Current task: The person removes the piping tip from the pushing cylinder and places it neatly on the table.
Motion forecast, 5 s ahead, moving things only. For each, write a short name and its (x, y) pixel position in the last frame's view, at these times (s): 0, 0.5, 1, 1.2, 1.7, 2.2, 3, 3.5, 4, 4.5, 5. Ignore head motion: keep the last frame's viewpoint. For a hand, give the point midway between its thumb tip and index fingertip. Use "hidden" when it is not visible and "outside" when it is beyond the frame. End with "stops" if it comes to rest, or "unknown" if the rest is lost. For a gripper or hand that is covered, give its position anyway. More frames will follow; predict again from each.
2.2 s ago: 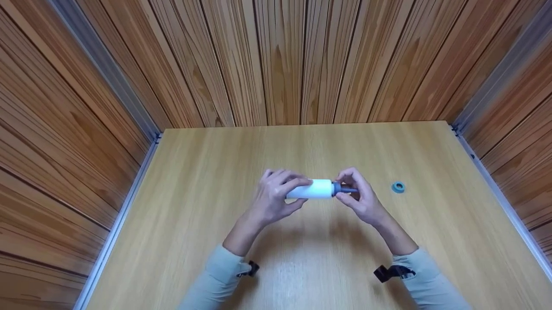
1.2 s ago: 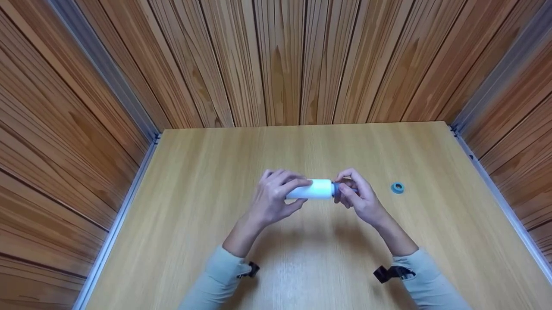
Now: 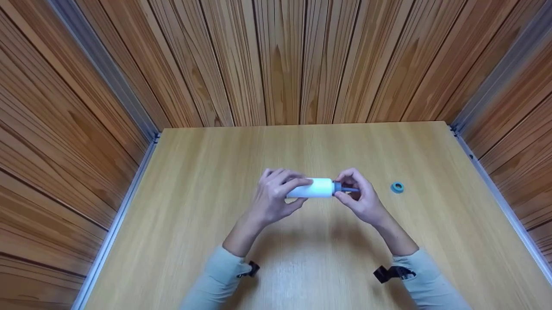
white piping cylinder with gray collar: (302, 188) (302, 188) (303, 189) (303, 189) (302, 188) (303, 187) (303, 187) (303, 188) (302, 187) (298, 190) (288, 192)
gray screw ring: (337, 187) (338, 187) (339, 188) (339, 188) (338, 187) (339, 187) (341, 186) (343, 186) (343, 187) (345, 188) (349, 187)
left hand: (313, 190) (313, 190) (315, 191) (315, 191) (313, 189) (315, 189) (314, 188) (315, 189) (314, 189) (310, 192) (301, 197)

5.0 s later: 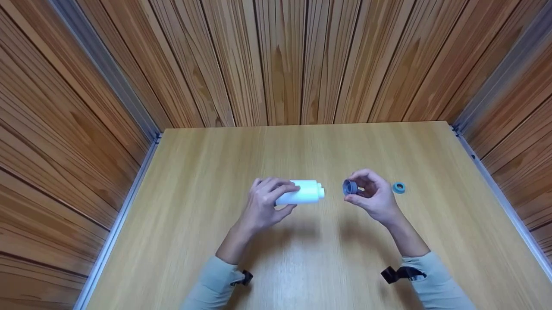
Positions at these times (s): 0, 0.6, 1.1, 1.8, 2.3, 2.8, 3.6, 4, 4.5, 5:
white piping cylinder with gray collar: (289, 193) (285, 201) (290, 210) (295, 215) stops
gray piping tip: (359, 189) (360, 189) (359, 192) (359, 194) (358, 194) (355, 195) (354, 202) (348, 204) (340, 203) (335, 202)
gray screw ring: (350, 188) (351, 188) (349, 191) (350, 192) (348, 193) (346, 194) (344, 200) (339, 202) (331, 201) (326, 200)
left hand: (302, 197) (298, 203) (300, 211) (306, 216) (305, 213) (304, 214) (301, 204) (300, 199) (310, 199) (319, 200)
right hand: (350, 190) (350, 191) (349, 193) (350, 194) (348, 195) (347, 195) (345, 202) (340, 204) (330, 202) (326, 201)

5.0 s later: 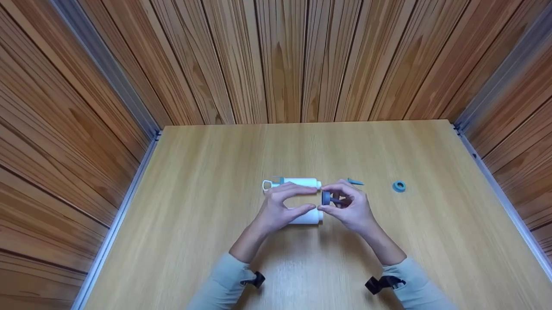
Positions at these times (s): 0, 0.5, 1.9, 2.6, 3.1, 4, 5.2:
gray piping tip: (335, 201) (332, 201) (326, 198) (317, 195) (319, 198) (317, 199) (312, 201)
gray screw ring: (326, 198) (323, 199) (318, 196) (309, 193) (310, 195) (314, 198) (317, 199)

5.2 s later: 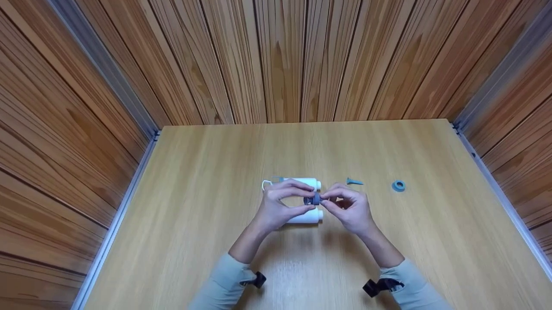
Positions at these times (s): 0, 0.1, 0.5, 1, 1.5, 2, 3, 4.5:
gray piping tip: (311, 201) (312, 201) (308, 196) (313, 199) (314, 199) (315, 197) (315, 195) (361, 203)
gray screw ring: (317, 199) (317, 199) (312, 194) (318, 198) (321, 198) (323, 194) (333, 191) (386, 190)
left hand: (318, 201) (318, 201) (313, 197) (319, 199) (322, 200) (319, 198) (316, 195) (364, 202)
right hand: (326, 200) (326, 200) (330, 197) (327, 198) (327, 197) (330, 196) (339, 193) (392, 192)

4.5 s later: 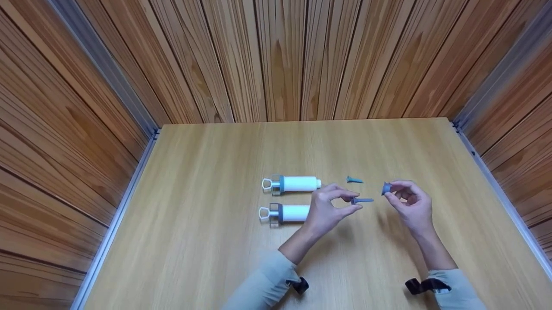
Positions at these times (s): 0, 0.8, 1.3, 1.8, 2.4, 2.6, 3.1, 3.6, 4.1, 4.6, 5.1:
gray piping tip: (361, 201) (377, 201) (379, 205) (373, 207) (366, 212) (366, 213) stops
gray screw ring: (386, 189) (411, 195) (413, 197) (410, 202) (407, 206) (406, 207) stops
left hand: (364, 200) (379, 201) (382, 204) (377, 207) (370, 212) (371, 213) (368, 216) (367, 217) (367, 217) (368, 214) (375, 210)
right hand: (392, 190) (417, 196) (418, 200) (415, 202) (413, 206) stops

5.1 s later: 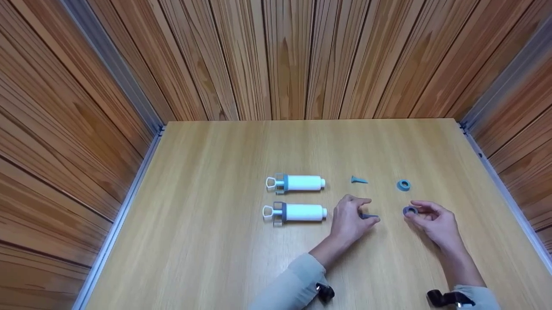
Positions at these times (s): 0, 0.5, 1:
left hand: (379, 210) (369, 200) (343, 197)

